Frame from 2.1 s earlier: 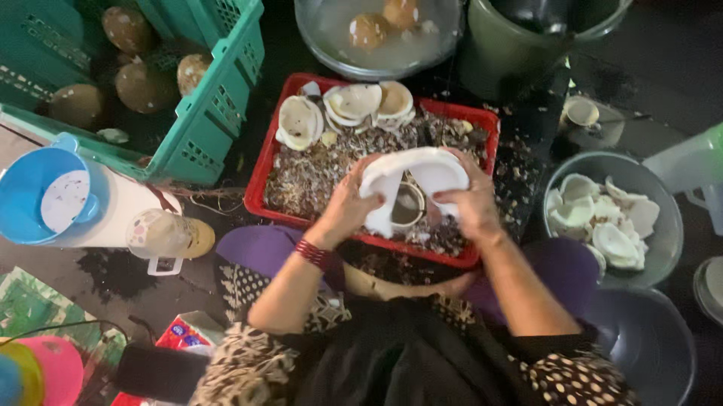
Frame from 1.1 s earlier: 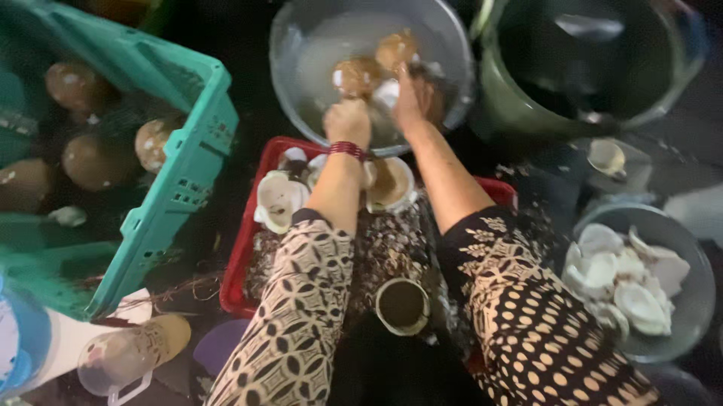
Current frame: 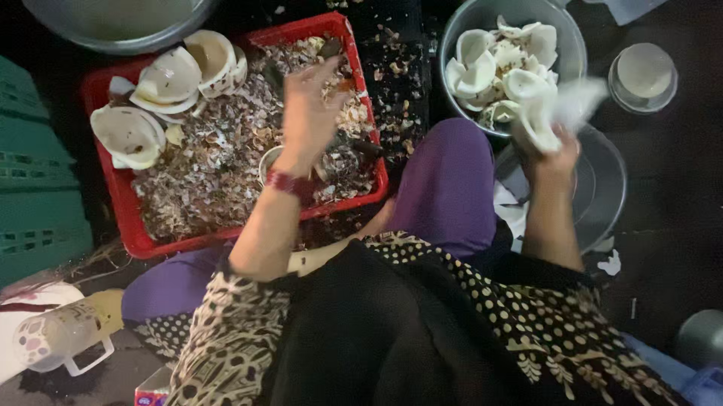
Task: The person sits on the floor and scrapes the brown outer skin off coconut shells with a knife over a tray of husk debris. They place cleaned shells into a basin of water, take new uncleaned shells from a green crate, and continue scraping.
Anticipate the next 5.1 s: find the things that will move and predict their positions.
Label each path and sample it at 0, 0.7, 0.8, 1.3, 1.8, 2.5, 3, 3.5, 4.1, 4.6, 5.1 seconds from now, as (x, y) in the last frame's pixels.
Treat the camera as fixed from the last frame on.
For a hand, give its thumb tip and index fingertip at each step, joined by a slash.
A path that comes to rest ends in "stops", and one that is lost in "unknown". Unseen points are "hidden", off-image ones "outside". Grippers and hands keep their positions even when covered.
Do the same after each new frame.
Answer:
left hand: (348, 96)/(336, 62) (195, 129)/(184, 116) (193, 124)/(179, 111) (161, 112)/(156, 103) (168, 113)/(154, 99) (173, 111)/(161, 96) (155, 97)/(128, 83) outside outside outside outside
right hand: (555, 121)/(541, 107) (391, 7)/(381, 3) (317, 4)/outside outside outside outside outside outside outside outside outside

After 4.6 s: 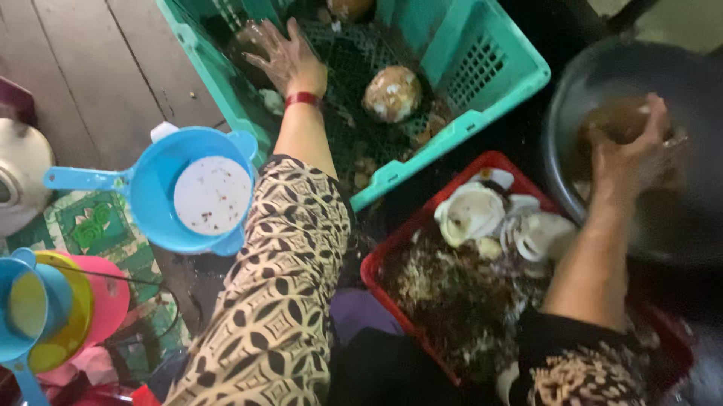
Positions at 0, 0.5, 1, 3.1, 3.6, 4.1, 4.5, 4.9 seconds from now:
tan coconut: (670, 184) (670, 184) (670, 184) (670, 184) (670, 184) (670, 184) (682, 216) (658, 214)
round brown coconut: (619, 130) (605, 124) stops
oval brown coconut: (255, 47) (245, 30) (457, 15) (662, 116) stops
small brown coconut: (350, 7) (350, 7) (350, 7) hidden (381, 124) (616, 149) (624, 194) (603, 215)
left hand: (308, 55)/(287, 11) (272, 26)/(257, 4) outside unknown
right hand: (585, 118)/(642, 83) (433, 95)/(445, 38) (433, 74)/outside (428, 106)/(446, 37) (447, 86)/(490, 26) (565, 202)/(568, 203) (640, 217)/(639, 217) (664, 187)/(691, 167)

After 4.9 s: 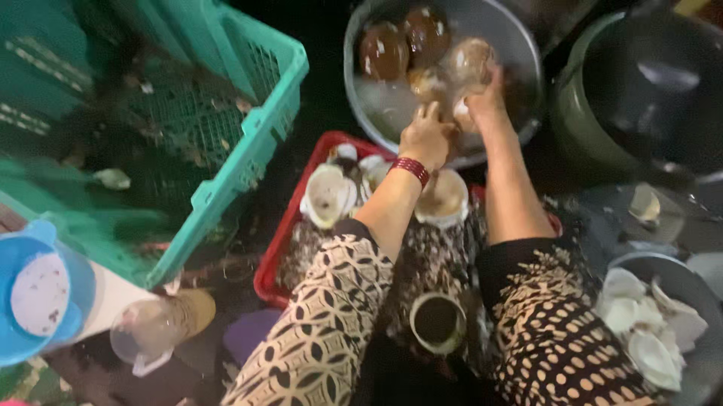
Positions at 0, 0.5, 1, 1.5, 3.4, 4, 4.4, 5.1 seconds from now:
tan coconut: (469, 111) (467, 115) (458, 120) (446, 133) hidden hidden hidden hidden
white-speckled coconut: (471, 61) (462, 65) (482, 80) (482, 80) hidden hidden hidden hidden
small brown coconut: (436, 131) (423, 124) (415, 124) (399, 114) hidden hidden hidden (445, 331)
small paring knife: hidden hidden hidden hidden (470, 300) (470, 300) (509, 284) (465, 295)
large dark-handled knife: hidden (476, 268) hidden hidden (473, 268) (500, 254) (505, 267) (505, 267)
left hand: (448, 133)/(458, 121) (441, 127)/(423, 104) (428, 132)/(407, 95) (420, 147)/(402, 108) unknown
right hand: (469, 88)/(478, 64) (465, 75)/(472, 55) (444, 113)/(447, 98) (434, 111)/(438, 96) (478, 297)/(480, 274) (513, 289)/(508, 274) (489, 305)/(498, 274) (473, 297)/(461, 284)

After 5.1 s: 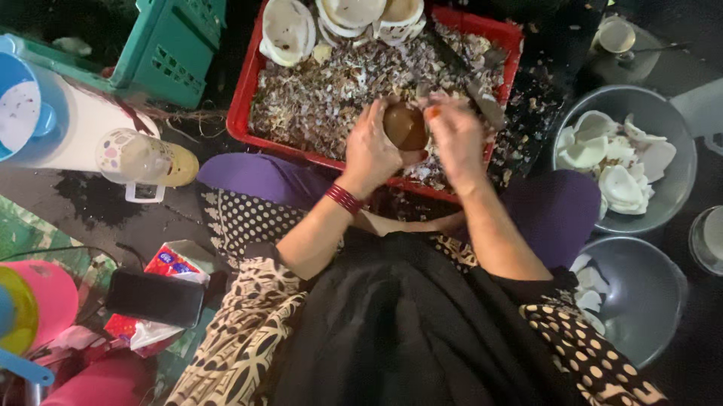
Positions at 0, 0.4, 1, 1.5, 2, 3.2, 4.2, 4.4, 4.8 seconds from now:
small paring knife: (427, 106) (392, 106) (431, 95) (383, 130) (428, 92) (422, 95) (420, 89) (409, 100) (394, 114)
left hand: (421, 154)/(393, 99) (417, 151)/(388, 99) (417, 158)/(400, 103) (412, 148)/(397, 96) (406, 160)/(398, 106) (406, 154)/(395, 100) (400, 149)/(404, 99) (400, 144)/(407, 93) (412, 149)/(398, 91)
right hand: (434, 107)/(426, 107) (422, 119)/(419, 116) (431, 114)/(423, 113) (424, 121)/(423, 117) (425, 116)/(419, 111) (422, 117)/(419, 109) (421, 106)/(414, 107) (423, 111)/(417, 115) (424, 114)/(425, 113)

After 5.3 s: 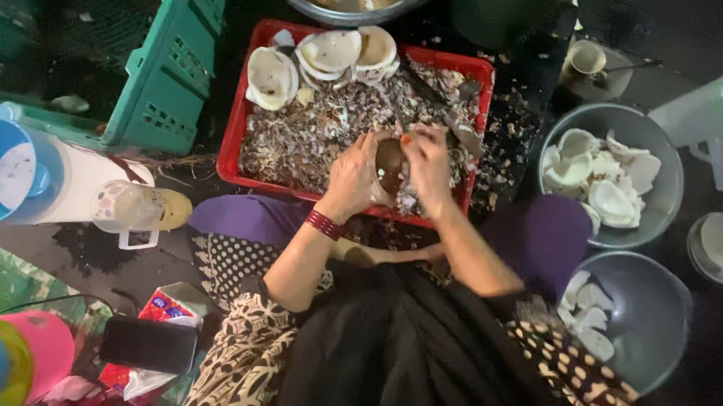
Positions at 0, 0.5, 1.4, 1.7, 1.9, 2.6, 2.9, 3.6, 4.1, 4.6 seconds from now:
small paring knife: (401, 126) (404, 129) (401, 126) (401, 131) (397, 132) (402, 114) (399, 131) (393, 137) (397, 133) (389, 141)
left hand: (390, 194)/(384, 137) (395, 192)/(381, 127) (390, 192)/(385, 140) (396, 189)/(384, 124) (393, 189)/(382, 131) (395, 191)/(390, 128) (398, 192)/(386, 123) (383, 185)/(382, 130) (398, 189)/(382, 121) (395, 189)/(381, 127)

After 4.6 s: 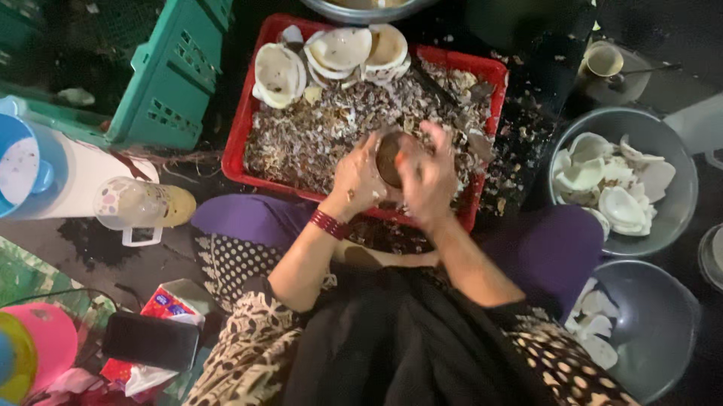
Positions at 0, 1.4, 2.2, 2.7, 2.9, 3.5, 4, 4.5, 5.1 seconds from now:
small paring knife: (398, 144) (403, 146) (362, 161) (365, 166) (417, 123) (364, 153) (366, 169) (412, 116) (390, 138)
right hand: (403, 151)/(402, 146) (408, 156)/(406, 153) (401, 156)/(401, 147) (406, 153)/(407, 144) (417, 141)/(409, 138) (402, 159)/(397, 149) (406, 156)/(405, 148) (412, 151)/(404, 146) (401, 150)/(401, 140)

